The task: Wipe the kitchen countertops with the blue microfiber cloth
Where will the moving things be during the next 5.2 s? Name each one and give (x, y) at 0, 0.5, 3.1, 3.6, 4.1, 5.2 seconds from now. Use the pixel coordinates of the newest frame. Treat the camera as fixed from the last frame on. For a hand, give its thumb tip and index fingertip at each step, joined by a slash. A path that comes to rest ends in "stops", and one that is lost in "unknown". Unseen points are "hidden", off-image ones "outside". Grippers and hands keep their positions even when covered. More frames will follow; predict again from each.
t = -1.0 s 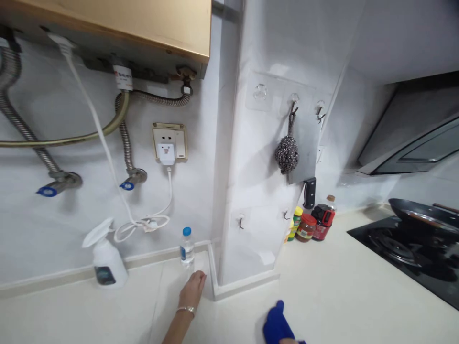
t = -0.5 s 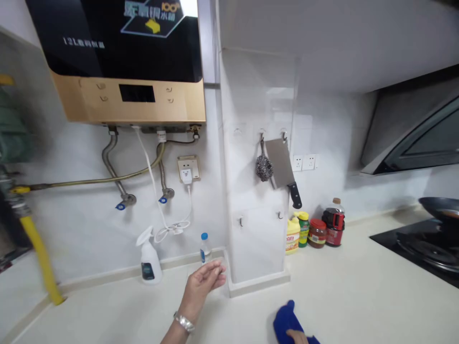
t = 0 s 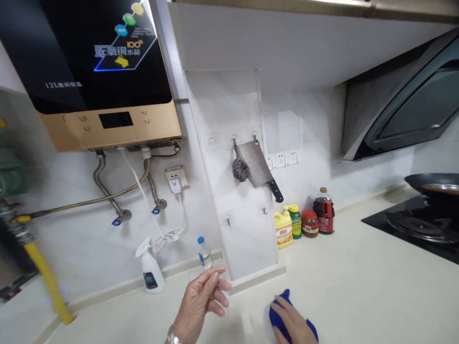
left hand: (219, 273)/(223, 271) (229, 287)/(238, 274) unknown

